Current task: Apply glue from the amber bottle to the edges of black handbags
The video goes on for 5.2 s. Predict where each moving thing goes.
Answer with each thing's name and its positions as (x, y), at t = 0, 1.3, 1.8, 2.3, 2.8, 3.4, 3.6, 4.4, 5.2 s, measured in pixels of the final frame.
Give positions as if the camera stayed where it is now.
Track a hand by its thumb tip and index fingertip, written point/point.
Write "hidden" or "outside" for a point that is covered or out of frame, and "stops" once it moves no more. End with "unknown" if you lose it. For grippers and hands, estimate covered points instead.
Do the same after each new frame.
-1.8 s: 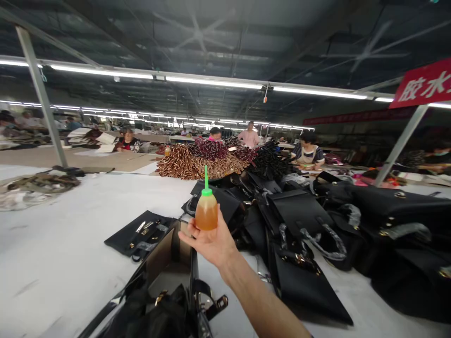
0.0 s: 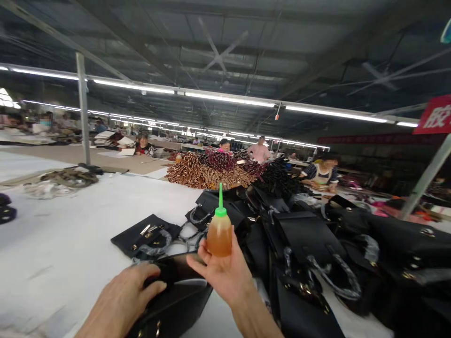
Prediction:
amber glue bottle with green nozzle: (220, 234) (220, 235) (220, 235) (223, 234) (223, 245) (223, 239) (224, 244) (231, 262) (222, 271)
black handbag with tan interior: (169, 300) (152, 312) (160, 306) (167, 300) (163, 307) (164, 312) (167, 316) (139, 325) outside
left hand: (161, 277)/(160, 284) (143, 284)/(155, 280) (161, 279)/(155, 284) (135, 289)/(145, 279) (146, 274)/(151, 269) (148, 277)/(145, 279) (143, 282)/(150, 278) (141, 250)/(144, 257) (117, 305)/(99, 312)
right hand: (231, 226)/(218, 230) (230, 228)/(214, 234) (230, 229)/(218, 232) (232, 232)/(221, 233) (228, 241)/(220, 242) (227, 237)/(217, 236) (226, 237)/(213, 236) (236, 253)/(217, 265) (221, 276)/(228, 243)

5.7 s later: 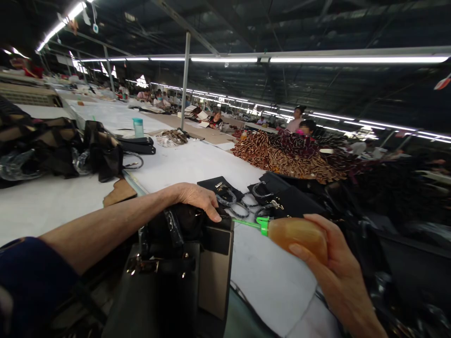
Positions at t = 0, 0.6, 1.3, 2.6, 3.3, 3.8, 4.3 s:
amber glue bottle with green nozzle: (295, 237) (292, 243) (293, 245) (285, 263) (279, 284) hidden hidden
black handbag with tan interior: (176, 277) (175, 278) (176, 276) (177, 276) (180, 273) (180, 262) (195, 230)
left hand: (220, 224)/(211, 226) (219, 225)/(213, 228) (219, 225)/(210, 226) (217, 224)/(208, 226) (216, 222)/(207, 224) (216, 220)/(208, 220) (221, 203)/(214, 203)
right hand: (296, 238)/(305, 219) (292, 247)/(302, 225) (291, 248)/(300, 227) (282, 267)/(289, 242) (279, 291)/(284, 262) unknown

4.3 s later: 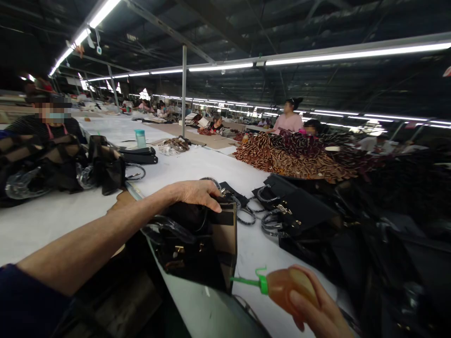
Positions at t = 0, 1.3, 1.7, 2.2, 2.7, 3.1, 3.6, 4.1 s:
amber glue bottle with green nozzle: hidden (264, 253) (264, 257) (266, 263) (264, 265) (267, 267) (267, 268) (268, 277)
black handbag with tan interior: (196, 242) (197, 249) (197, 263) (196, 273) (196, 276) stops
left hand: (221, 211)/(215, 211) (221, 230)/(219, 227) (218, 245)/(216, 242) (211, 257)/(216, 253) (209, 262)/(215, 256) (208, 263)/(215, 258) stops

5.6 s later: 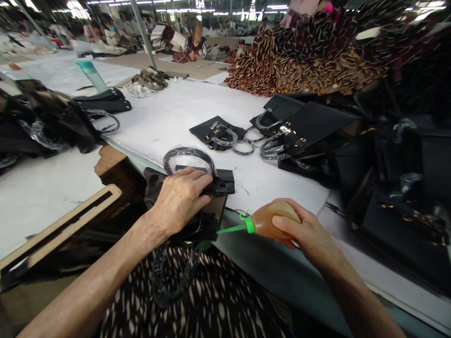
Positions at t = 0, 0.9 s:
amber glue bottle with green nozzle: (273, 221) (270, 235)
right hand: (273, 217)/(269, 211) (270, 226)/(262, 225)

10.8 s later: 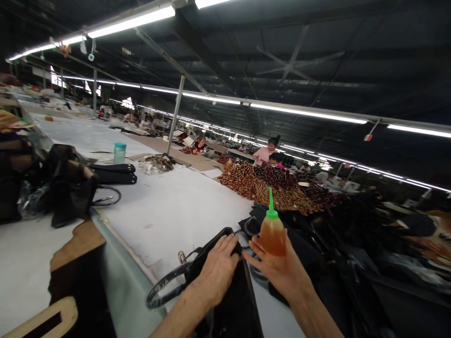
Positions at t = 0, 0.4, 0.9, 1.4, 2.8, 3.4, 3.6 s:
amber glue bottle with green nozzle: (273, 234) (256, 226) (263, 232) (261, 232) (274, 244) (277, 252) (273, 254)
black handbag with tan interior: (222, 289) (222, 285) (222, 291) (222, 299) (211, 307) (206, 302) (205, 301)
left hand: (230, 264)/(239, 258) (229, 274)/(235, 275) unknown
right hand: (281, 228)/(266, 235) (266, 222)/(251, 226) (270, 227)/(259, 229) (269, 228)/(257, 229) (286, 238)/(268, 245) (287, 242)/(270, 247) (284, 243)/(263, 248)

